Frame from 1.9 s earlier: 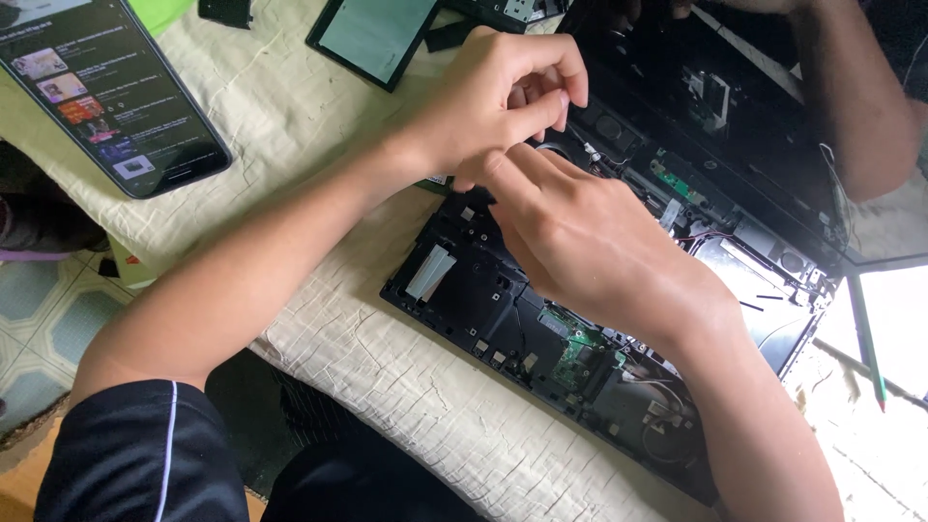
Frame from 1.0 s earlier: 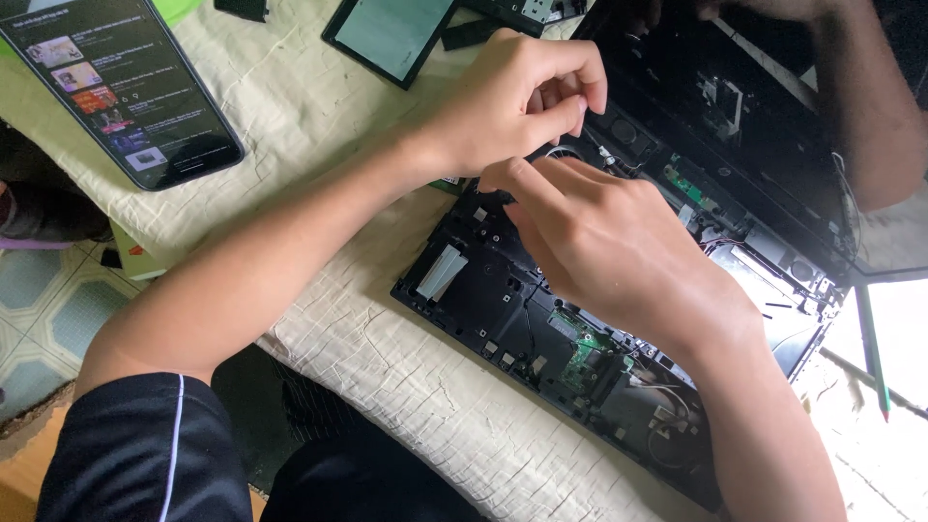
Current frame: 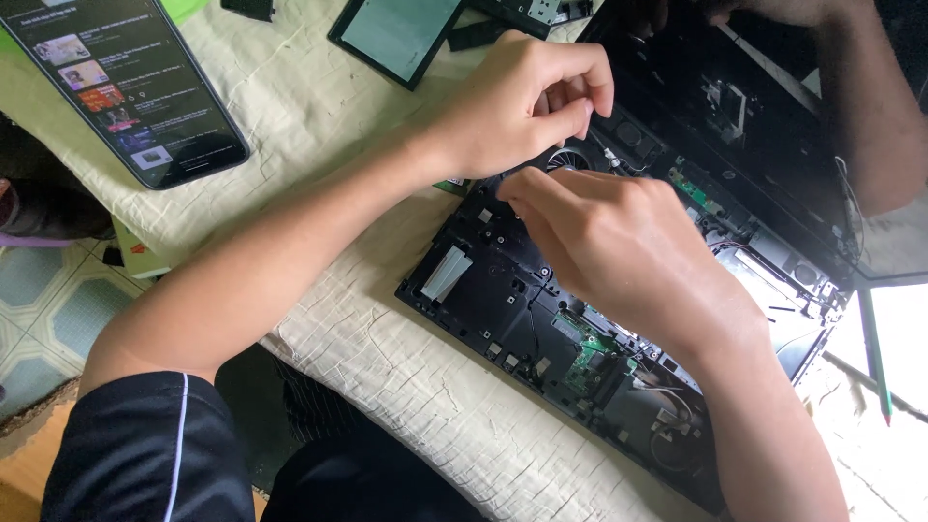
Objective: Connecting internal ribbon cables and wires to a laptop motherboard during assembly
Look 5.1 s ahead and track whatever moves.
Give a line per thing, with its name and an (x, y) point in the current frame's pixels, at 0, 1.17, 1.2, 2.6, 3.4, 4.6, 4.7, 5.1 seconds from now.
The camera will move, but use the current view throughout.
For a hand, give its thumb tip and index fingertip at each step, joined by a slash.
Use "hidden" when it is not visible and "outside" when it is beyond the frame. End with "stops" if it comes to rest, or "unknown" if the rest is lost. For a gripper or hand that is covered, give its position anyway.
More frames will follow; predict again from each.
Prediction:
left hand: (589, 108)/(597, 119) (590, 111)/(597, 122) (590, 110)/(598, 122) (583, 110)/(594, 121) (584, 108)/(597, 120) (579, 111)/(592, 126) (574, 112)/(587, 130) (491, 195)/(533, 189)
right hand: (520, 205)/(522, 207) (529, 216)/(524, 190) (521, 217)/(524, 187) (533, 200)/(525, 186) (508, 222)/(524, 190) (546, 203)/(545, 200) (545, 198)/(544, 188) (542, 170)/(559, 182)

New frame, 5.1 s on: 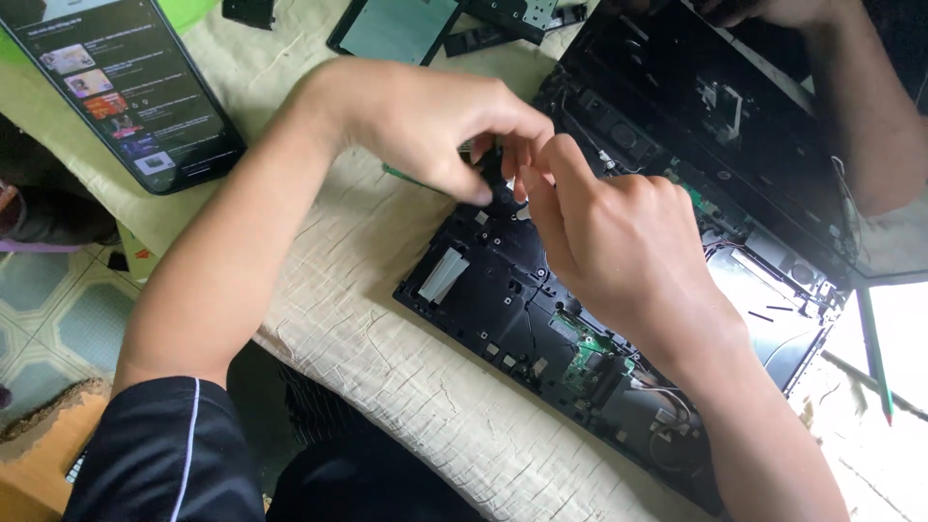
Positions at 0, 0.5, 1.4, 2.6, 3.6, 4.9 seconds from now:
small white-handled screwdriver: (525, 213) (532, 207) (546, 195) hidden hidden (539, 198)
left hand: (490, 200)/(531, 194) (547, 237)/(518, 208) (543, 228)/(541, 217) (521, 259)/(535, 201) (516, 252)/(534, 219) (520, 219)/(518, 220)
right hand: (540, 176)/(557, 187) (533, 204)/(542, 196) (498, 185)/(583, 232) (515, 180)/(563, 216) (536, 208)/(527, 228) (505, 200)/(532, 182)

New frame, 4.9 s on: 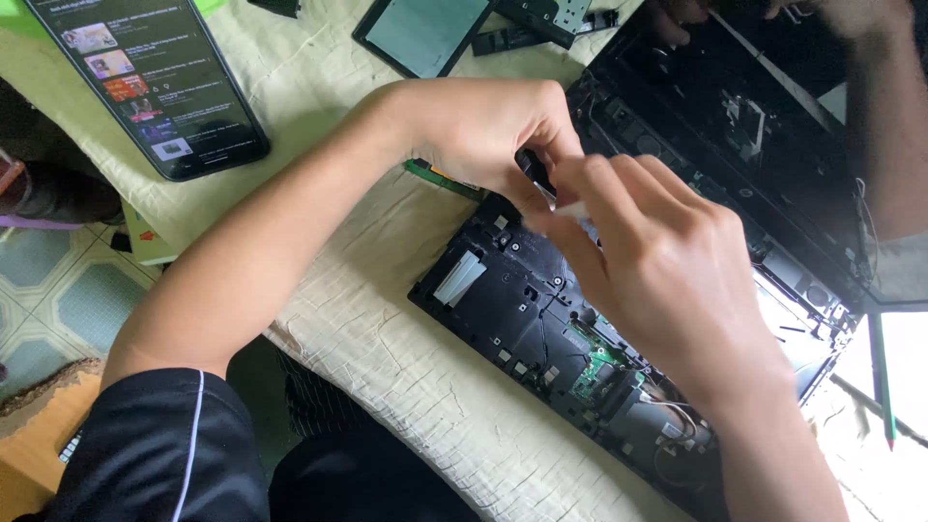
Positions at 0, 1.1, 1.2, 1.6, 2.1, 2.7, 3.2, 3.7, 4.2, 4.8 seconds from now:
small white-handled screwdriver: (571, 212) (559, 220) (554, 221) (552, 222) (549, 223) (570, 212) (558, 220) (566, 226) (558, 215) (577, 206)
left hand: (546, 229)/(545, 231) (546, 246)/(583, 231) (543, 256)/(589, 229) (566, 239)/(569, 234) (555, 254)/(562, 234) (541, 232)/(544, 232) (552, 253)/(568, 231) (550, 247)/(570, 235) (547, 253)/(568, 233) (569, 245)/(578, 233)
right hand: (536, 211)/(565, 195) (632, 215)/(580, 229) (614, 217)/(576, 235) (550, 187)/(577, 203) (573, 224)/(562, 234) (540, 218)/(564, 201) (618, 224)/(582, 239) (589, 223)/(574, 240) (592, 212)/(572, 226) (583, 198)/(573, 217)

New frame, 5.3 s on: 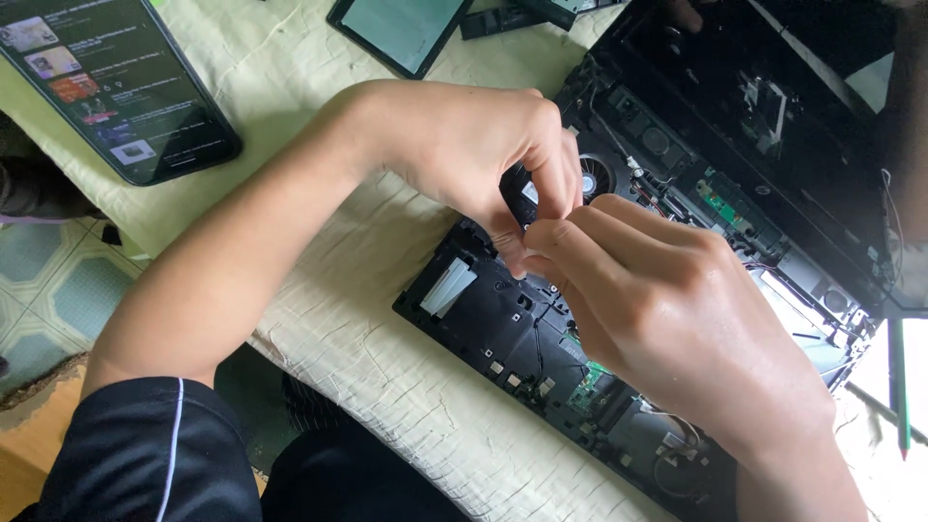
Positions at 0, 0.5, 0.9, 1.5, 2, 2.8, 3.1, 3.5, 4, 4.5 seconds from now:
small white-handled screwdriver: (531, 252) (533, 255) (537, 243) (524, 239) (515, 236) (549, 258) (524, 264) stops
left hand: (534, 283)/(526, 272) (523, 283)/(526, 274) (516, 298)/(520, 251) (515, 278)/(506, 261) (509, 279)/(529, 274) (519, 312)/(526, 268) (513, 286)/(503, 276) (517, 289)/(521, 277) (510, 297)/(525, 287) (516, 306)/(524, 264)
right hand: (540, 253)/(544, 265) (525, 261)/(545, 274) (512, 233)/(562, 259) (529, 252)/(537, 250) (535, 238)/(520, 215) (493, 232)/(576, 292) (491, 280)/(510, 258) (509, 252)/(544, 255) (588, 253)/(539, 263) (514, 258)/(554, 252)

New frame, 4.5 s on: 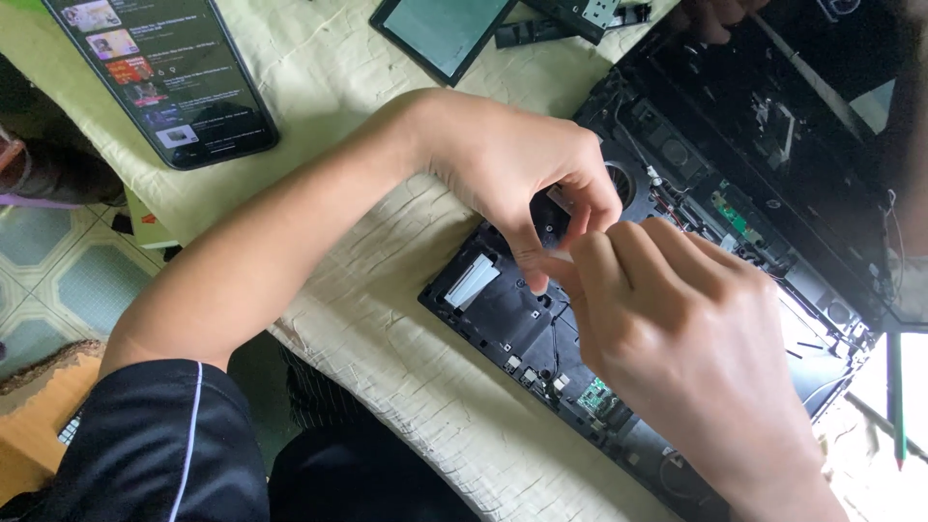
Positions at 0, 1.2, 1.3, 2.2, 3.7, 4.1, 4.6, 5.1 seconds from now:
small white-handled screwdriver: (561, 255) (556, 262) (559, 264) (571, 255) (545, 262) (539, 263) (533, 263) (551, 271)
left hand: (547, 300)/(556, 261) (534, 272)/(550, 272) (543, 292)/(562, 281) (546, 301)/(566, 272) (531, 299)/(565, 280) (529, 285)/(558, 273) (516, 293)/(580, 259) (516, 293)/(566, 264)
right hand: (548, 254)/(589, 249) (512, 254)/(579, 287) (525, 272)/(555, 208) (532, 243)/(594, 271) (627, 280)/(572, 284) (556, 247)/(575, 286) (591, 257)/(576, 290) (556, 247)/(567, 279)

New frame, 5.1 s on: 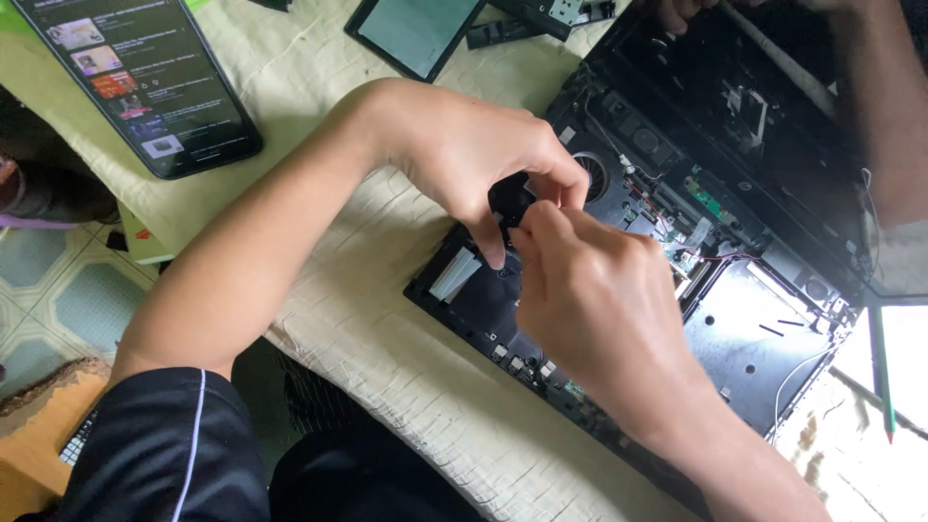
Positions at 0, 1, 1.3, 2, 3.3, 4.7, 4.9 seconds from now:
small white-handled screwdriver: (531, 254) (564, 267) (567, 278) hidden (577, 284) (571, 295) (571, 299)
left hand: (498, 277)/(545, 246) (567, 260)/(582, 254) (552, 256)/(555, 266) (567, 318)/(585, 272) (572, 308)/(570, 298) (570, 319)/(571, 316) (564, 310)/(565, 321)
right hand: (534, 230)/(546, 260) (634, 305)/(583, 290) (611, 294)/(599, 309) (576, 244)/(623, 286) (634, 281)/(624, 318) (632, 315)/(579, 308) (638, 320)/(594, 330)

